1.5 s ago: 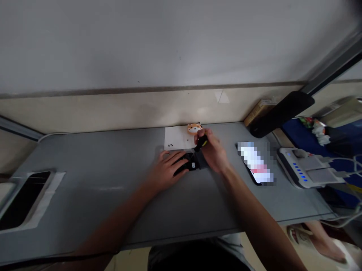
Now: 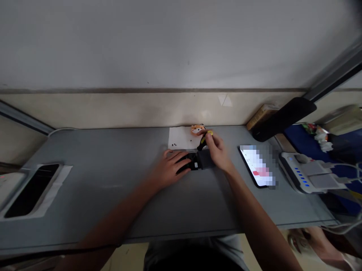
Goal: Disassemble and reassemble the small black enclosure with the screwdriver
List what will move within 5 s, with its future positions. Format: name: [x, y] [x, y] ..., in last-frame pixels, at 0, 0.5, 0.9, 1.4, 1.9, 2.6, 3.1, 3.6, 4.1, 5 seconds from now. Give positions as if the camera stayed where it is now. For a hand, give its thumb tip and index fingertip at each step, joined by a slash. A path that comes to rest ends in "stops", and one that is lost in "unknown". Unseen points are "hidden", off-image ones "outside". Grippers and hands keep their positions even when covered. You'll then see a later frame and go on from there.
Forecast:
black and yellow screwdriver: [204, 142] [207, 136] [202, 139] [199, 141] [198, 144] [195, 145] [193, 146] [186, 143] [186, 141] [194, 143]
left hand: [189, 168]/[191, 162] [183, 161]/[188, 158] [178, 152]/[179, 149] [175, 151]/[177, 152] [174, 153]/[176, 155] [171, 153]/[177, 153] [174, 155]/[179, 157] stops
right hand: [209, 133]/[200, 138] [208, 131]/[206, 132] [214, 128]/[205, 135] [208, 131]/[203, 136] [205, 135]/[200, 138] [200, 137]/[198, 140] [195, 139]/[194, 142] [178, 133]/[187, 139] [195, 124]/[187, 133] [199, 125]/[193, 133]

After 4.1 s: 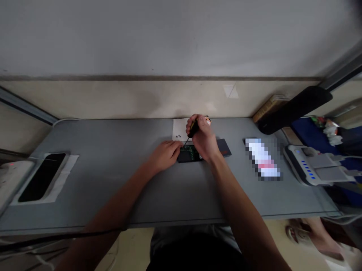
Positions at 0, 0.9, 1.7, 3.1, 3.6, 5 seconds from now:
black and yellow screwdriver: [192, 131] [200, 133] [223, 134] [217, 132] [202, 135] [211, 140]
black enclosure cover: [222, 148] [222, 148] [222, 148] [195, 155] hidden hidden
left hand: [178, 147]/[183, 148] [177, 148]/[183, 148] [184, 157]/[185, 144] [190, 165]/[190, 152] [187, 157]/[188, 154] [181, 153]/[187, 151]
right hand: [202, 112]/[193, 123] [206, 114]/[199, 123] [210, 134]/[205, 128] [238, 114]/[219, 124] [210, 127]/[200, 134] [221, 123]/[213, 138]

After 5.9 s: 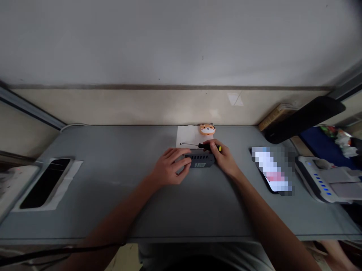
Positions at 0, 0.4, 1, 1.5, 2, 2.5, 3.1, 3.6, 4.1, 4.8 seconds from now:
black and yellow screwdriver: [204, 146] [209, 143] [226, 149] [223, 150] [223, 151] [225, 150] [224, 150] [222, 151] [223, 150] [213, 144]
left hand: [186, 162]/[190, 164] [182, 161]/[189, 162] [187, 160]/[192, 160] [191, 161]/[197, 159] [188, 161]/[197, 161] [190, 161]/[197, 159] [190, 162]/[198, 157] [190, 162]/[197, 158] [190, 161]/[197, 161] [195, 167]/[204, 165]
right hand: [210, 142]/[202, 146] [218, 136]/[208, 142] [233, 137]/[232, 144] [230, 138]/[229, 144] [230, 138]/[227, 145] [232, 138]/[229, 145] [231, 138]/[228, 145] [228, 138]/[226, 145] [229, 138]/[227, 144] [221, 134]/[215, 142]

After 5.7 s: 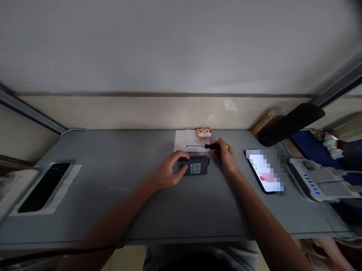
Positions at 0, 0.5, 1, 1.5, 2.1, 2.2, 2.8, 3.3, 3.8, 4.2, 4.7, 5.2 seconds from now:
black and yellow screwdriver: [210, 146] [212, 145] [218, 144] [212, 152] [211, 151] [211, 151] [210, 152] [212, 151] [212, 151] [210, 152] [212, 147] [217, 147]
left hand: [184, 165]/[189, 160] [187, 166]/[191, 155] [185, 163]/[188, 159] [177, 152]/[183, 154] [176, 156]/[183, 155] [175, 154]/[182, 154] [178, 157]/[185, 156] [176, 158]/[185, 158] [173, 157]/[183, 157] [174, 158]/[184, 157] [171, 160]/[185, 157] [175, 161]/[186, 161]
right hand: [218, 135]/[209, 144] [221, 134]/[212, 143] [231, 132]/[221, 142] [219, 141]/[215, 148] [219, 141]/[214, 148] [218, 142]/[213, 149] [217, 142]/[210, 150] [219, 141]/[213, 150] [220, 140]/[214, 148] [217, 142]/[211, 150] [216, 139]/[212, 146] [225, 139]/[220, 146]

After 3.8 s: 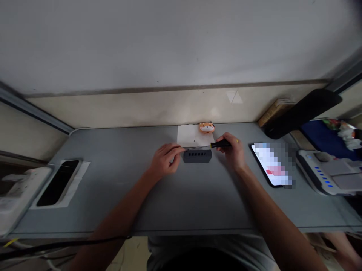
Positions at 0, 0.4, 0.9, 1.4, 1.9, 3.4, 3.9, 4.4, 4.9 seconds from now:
black and yellow screwdriver: [215, 145] [213, 146] [215, 140] [220, 141] [228, 146] [227, 145] [230, 138] [230, 137] [239, 150]
small black enclosure: [197, 156] [197, 155] [197, 156] [192, 157] [189, 156] [192, 155] [191, 157] [191, 157] [194, 159]
left hand: [176, 152]/[185, 152] [177, 153]/[187, 152] [174, 155]/[188, 151] [178, 156]/[189, 156] [175, 149]/[182, 150] [190, 159]/[199, 153] [177, 149]/[182, 147] [179, 150]/[181, 148] [189, 160]/[188, 151]
right hand: [223, 133]/[217, 142] [221, 135]/[215, 144] [219, 133]/[215, 140] [229, 132]/[224, 140] [238, 136]/[232, 144] [237, 137]/[231, 143] [240, 128]/[237, 135] [240, 128]/[236, 135] [250, 130]/[241, 147]

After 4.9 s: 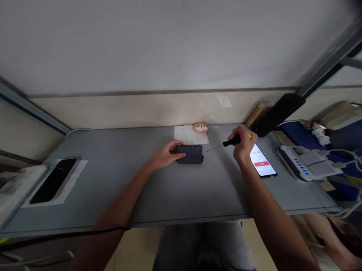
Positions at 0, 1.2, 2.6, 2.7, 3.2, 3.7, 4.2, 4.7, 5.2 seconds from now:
black and yellow screwdriver: [228, 142] [204, 161] [216, 150] [217, 149] [217, 144] [224, 141] [221, 142] [215, 148] [210, 156]
small black enclosure: [189, 154] [190, 157] [192, 157] [192, 156] [190, 156] [190, 156] [187, 162] stops
left hand: [185, 154]/[184, 147] [184, 151]/[187, 149] [194, 163]/[193, 161] [195, 162]/[194, 162] [182, 140]/[182, 143] [180, 140]/[180, 142] [182, 154]/[188, 145] [181, 150]/[191, 152] [187, 152]/[191, 157]
right hand: [236, 124]/[230, 139] [200, 152]/[197, 167] [222, 136]/[215, 149] [224, 134]/[216, 147] [227, 130]/[219, 140] [234, 130]/[226, 137] [229, 129]/[221, 139] [218, 135]/[213, 149] [209, 140]/[208, 157]

